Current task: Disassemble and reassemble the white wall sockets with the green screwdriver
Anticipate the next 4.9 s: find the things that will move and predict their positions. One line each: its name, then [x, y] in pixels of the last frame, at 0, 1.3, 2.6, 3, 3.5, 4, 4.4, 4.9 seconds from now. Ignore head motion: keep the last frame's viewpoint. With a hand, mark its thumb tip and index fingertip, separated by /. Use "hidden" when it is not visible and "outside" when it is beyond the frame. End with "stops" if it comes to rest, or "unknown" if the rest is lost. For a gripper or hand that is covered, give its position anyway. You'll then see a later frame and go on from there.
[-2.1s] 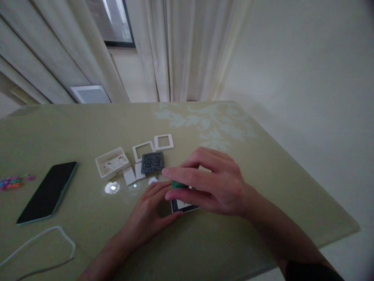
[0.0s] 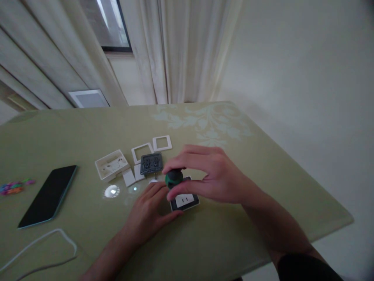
green screwdriver: [173, 181] [189, 177] [259, 161] [246, 157] [242, 158] [241, 161] [242, 161] [213, 157]
white wall socket with dark rim and back box: [184, 197] [184, 206] [208, 208] [200, 202] [200, 203] [198, 202] [198, 204] [188, 202]
left hand: [177, 209]/[175, 191] [151, 185]/[160, 179] [191, 187]/[192, 191] [188, 193]/[190, 196] [190, 191]/[190, 195] [187, 186]/[184, 190] [179, 189]/[186, 192] [177, 208]/[177, 179]
right hand: [167, 194]/[162, 178] [184, 184]/[179, 156] [253, 160]/[254, 126] [238, 156]/[238, 127] [232, 156]/[234, 129] [229, 161]/[231, 133] [230, 160]/[232, 131] [202, 139]/[211, 141]

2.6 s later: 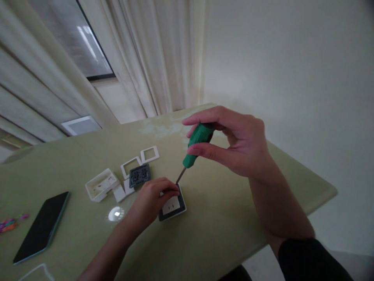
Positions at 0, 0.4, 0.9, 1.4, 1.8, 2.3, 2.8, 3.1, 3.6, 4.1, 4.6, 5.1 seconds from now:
green screwdriver: [193, 153] [188, 152] [187, 153] [186, 156] [187, 156] [185, 158] [168, 172] [170, 171] [182, 145] [158, 167] [158, 165] [167, 163]
white wall socket with dark rim and back box: [172, 203] [173, 201] [173, 201] [173, 201] [174, 203] [166, 203] [128, 209] [126, 208] [134, 201] [123, 201] [130, 203] [129, 207]
left hand: [177, 190]/[179, 194] [177, 197]/[179, 199] [178, 195]/[179, 199] [176, 191]/[173, 195] [168, 195]/[176, 197] [169, 215]/[165, 186] [135, 198]/[160, 191] [138, 199]/[163, 194] [155, 213]/[149, 185] [135, 195]/[147, 191] [141, 193]/[157, 187] [137, 198]/[156, 195]
right hand: [188, 153]/[184, 127] [180, 152]/[179, 129] [178, 153]/[177, 131] [177, 158]/[175, 135] [177, 157]/[176, 133] [172, 144]/[182, 144] [163, 145]/[172, 155] [165, 143]/[174, 153] [178, 122]/[183, 135] [150, 161]/[154, 165] [148, 166]/[156, 168] [153, 172]/[161, 174]

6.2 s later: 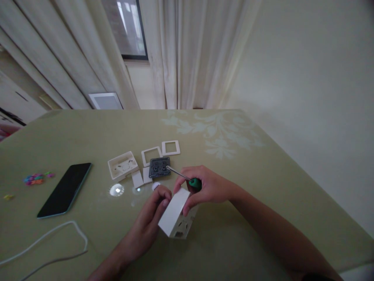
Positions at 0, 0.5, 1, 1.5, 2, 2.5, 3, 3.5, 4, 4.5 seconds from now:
green screwdriver: [189, 181] [192, 189] [197, 187] [190, 199] [192, 196] [189, 196] [188, 197] [188, 184] [197, 170] [199, 171]
white wall socket with dark rim and back box: [178, 214] [177, 217] [177, 214] [182, 221] [188, 219] [179, 216] [176, 206] [181, 208] [190, 213] [189, 214]
left hand: [168, 198]/[171, 203] [167, 206]/[172, 208] [170, 206]/[176, 205] [169, 212]/[176, 213] [172, 209]/[176, 208] [166, 196]/[170, 206] [163, 192]/[165, 200] [172, 202]/[174, 202] [181, 202]/[186, 202] [180, 200]/[182, 202]
right hand: [182, 217]/[174, 194] [186, 226]/[176, 201] [189, 219]/[179, 197] [189, 233]/[176, 209] [190, 226]/[179, 204] [184, 222]/[175, 202] [184, 199]/[174, 191] [188, 198]/[178, 188] [189, 188]/[185, 178] [190, 188]/[186, 179]

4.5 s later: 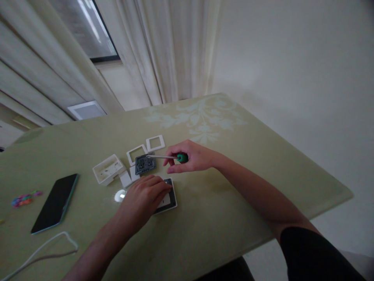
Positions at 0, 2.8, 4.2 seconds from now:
green screwdriver: [176, 158] [176, 148] [181, 154]
right hand: [167, 174]/[164, 167] [180, 152]/[177, 144] [169, 165]/[169, 138]

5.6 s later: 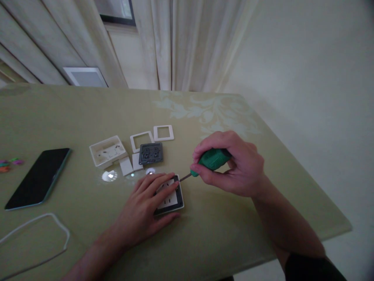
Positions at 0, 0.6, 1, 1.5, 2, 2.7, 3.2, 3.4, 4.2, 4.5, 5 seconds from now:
green screwdriver: [205, 165] [205, 170] [196, 173] [197, 172] [194, 171] [180, 184] [177, 194] [179, 195] [188, 190] [185, 197] [176, 197]
right hand: [192, 169]/[195, 155] [190, 176]/[194, 160] [182, 181]/[184, 167] [185, 179]/[187, 165] [179, 179]/[185, 164] [177, 207]/[159, 187] [181, 216]/[164, 176] [180, 225]/[170, 181] [173, 208]/[165, 171] [169, 214]/[165, 180] [177, 199]/[160, 171]

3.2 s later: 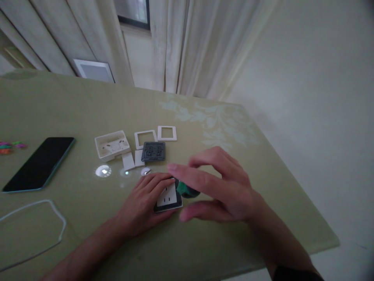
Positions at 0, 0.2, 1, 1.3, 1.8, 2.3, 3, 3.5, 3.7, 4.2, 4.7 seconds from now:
green screwdriver: [186, 188] [189, 189] [197, 186] [193, 192] [185, 192] [189, 184] [191, 185] [188, 178] [186, 184] [190, 171] [187, 207]
right hand: [189, 208]/[175, 171] [188, 216]/[180, 176] [181, 201]/[176, 166] [178, 206]/[176, 175] [185, 194]/[172, 166] [187, 193]/[168, 164] [181, 200]/[175, 165] [187, 188]/[174, 165] [185, 194]/[169, 169] [199, 175]/[174, 159] [192, 207]/[164, 195]

